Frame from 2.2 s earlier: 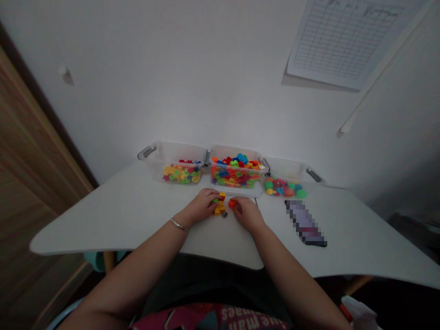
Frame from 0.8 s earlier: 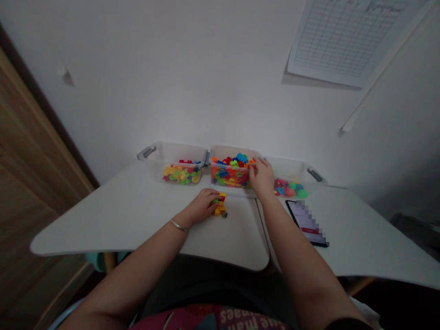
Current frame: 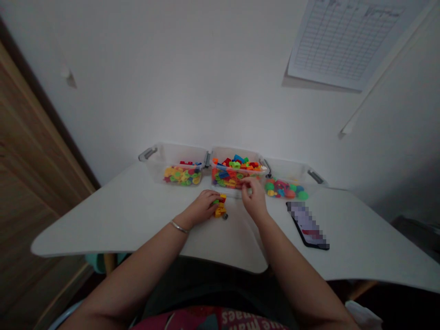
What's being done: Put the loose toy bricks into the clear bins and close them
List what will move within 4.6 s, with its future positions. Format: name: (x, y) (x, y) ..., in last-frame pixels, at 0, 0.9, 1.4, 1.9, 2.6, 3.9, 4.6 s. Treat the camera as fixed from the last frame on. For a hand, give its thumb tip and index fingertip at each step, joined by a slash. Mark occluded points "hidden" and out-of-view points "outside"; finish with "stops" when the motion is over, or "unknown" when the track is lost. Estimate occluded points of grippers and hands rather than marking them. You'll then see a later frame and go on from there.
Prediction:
dark red brick: (222, 200) (224, 201) (235, 204) (256, 169) hidden hidden hidden
long yellow brick: (223, 195) (223, 195) (223, 195) (223, 195) (223, 195) (223, 196) (231, 202)
right hand: (244, 188)/(239, 182) (230, 206)/(221, 200) (236, 207)/(233, 206) (257, 177)/(255, 173) (246, 178)/(242, 168) (233, 202)/(224, 195) (235, 205)/(234, 201)

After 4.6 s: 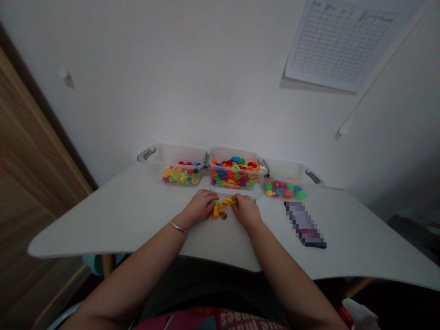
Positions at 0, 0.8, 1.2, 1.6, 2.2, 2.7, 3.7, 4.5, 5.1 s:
long yellow brick: (230, 202) (255, 169) hidden hidden hidden hidden hidden hidden hidden
small yellow brick: (224, 200) (224, 200) (224, 200) (224, 200) (224, 200) (224, 199) (226, 203) (248, 167) hidden
right hand: (234, 205)/(233, 201) (262, 168)/(256, 164) (252, 168)/(247, 163) (244, 178)/(242, 168) (248, 182)/(247, 171) (231, 205)/(222, 200) (226, 206)/(223, 202) (248, 170)/(244, 164) (245, 181)/(243, 167)

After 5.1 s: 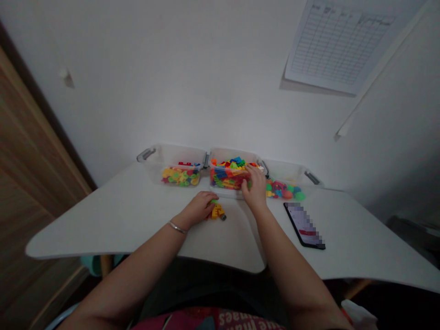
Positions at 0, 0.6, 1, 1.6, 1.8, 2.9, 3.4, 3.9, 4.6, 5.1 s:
yellow brick: (219, 208) (220, 209) (231, 204) (245, 181) (251, 171) hidden hidden hidden hidden hidden
yellow square brick: (221, 213) (222, 213) (232, 207) (234, 208) (234, 208) (235, 208) (235, 207) (228, 203) (255, 169) hidden
small gray brick: (223, 217) (225, 215) (234, 208) (238, 213) (238, 213) hidden (239, 211) (232, 207) stops
right hand: (244, 182)/(243, 168) (219, 216)/(215, 207) (231, 207)/(227, 203) (241, 193)/(235, 189) (254, 177)/(248, 168) (232, 207)/(229, 196) (236, 209)/(231, 204) (231, 207)/(226, 200) (254, 172)/(253, 165) (244, 178)/(250, 164)

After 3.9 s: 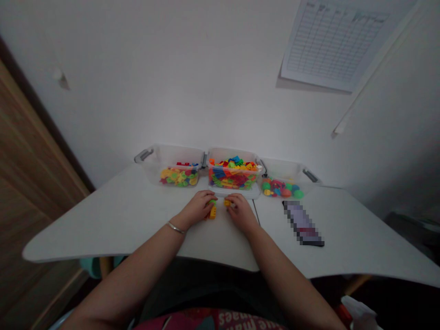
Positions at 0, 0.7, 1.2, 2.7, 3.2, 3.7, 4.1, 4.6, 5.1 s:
yellow square brick: (227, 203) (253, 168) hidden hidden hidden hidden hidden hidden hidden
small gray brick: (231, 206) (229, 209) (229, 209) (263, 181) (274, 175) hidden hidden hidden hidden
long yellow brick: (213, 212) (213, 212) (213, 212) (213, 212) (213, 212) (213, 212) (213, 212) (221, 214) (229, 208)
right hand: (230, 206)/(225, 200) (252, 171)/(251, 165) (242, 178)/(248, 163) (263, 181)/(260, 179) (274, 177)/(274, 174) (269, 183)/(267, 175) (218, 210)/(213, 205) (221, 212)/(220, 211) (232, 211)/(224, 204)

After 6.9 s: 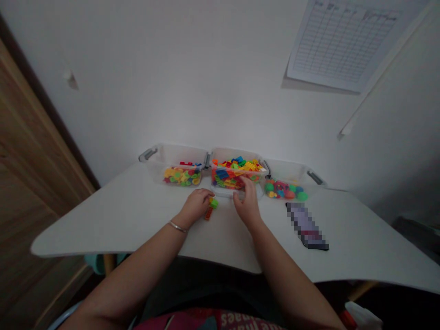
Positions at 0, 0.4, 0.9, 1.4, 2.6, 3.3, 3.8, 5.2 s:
lime green brick: (214, 204) (215, 206) (218, 207) (222, 209) (254, 164) hidden hidden hidden
small white brick: (213, 195) (213, 195) (213, 195) (213, 195) (213, 195) (215, 196) (221, 202) hidden
right hand: (236, 193)/(239, 177) (221, 214)/(212, 203) (230, 209)/(227, 208) (224, 212)/(216, 206) (246, 174)/(249, 163) (230, 206)/(224, 196) (227, 209)/(222, 202) (241, 176)/(247, 161)

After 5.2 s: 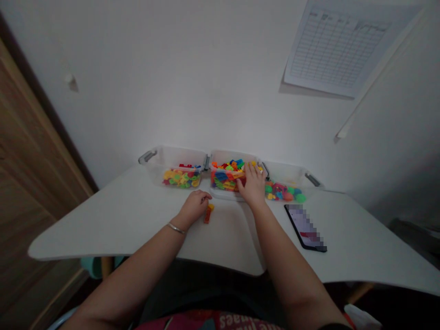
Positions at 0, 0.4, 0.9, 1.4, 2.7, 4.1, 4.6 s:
small yellow brick: (211, 207) (211, 207) (212, 210) (228, 204) hidden hidden hidden
flat orange-brown brick: (208, 216) (208, 216) (208, 216) (208, 216) (208, 216) (230, 197) (242, 168)
right hand: (240, 179)/(246, 164) (226, 199)/(220, 190) (218, 215)/(209, 208) (228, 206)/(227, 200) (245, 183)/(247, 169) (234, 200)/(230, 199) (248, 172)/(240, 169)

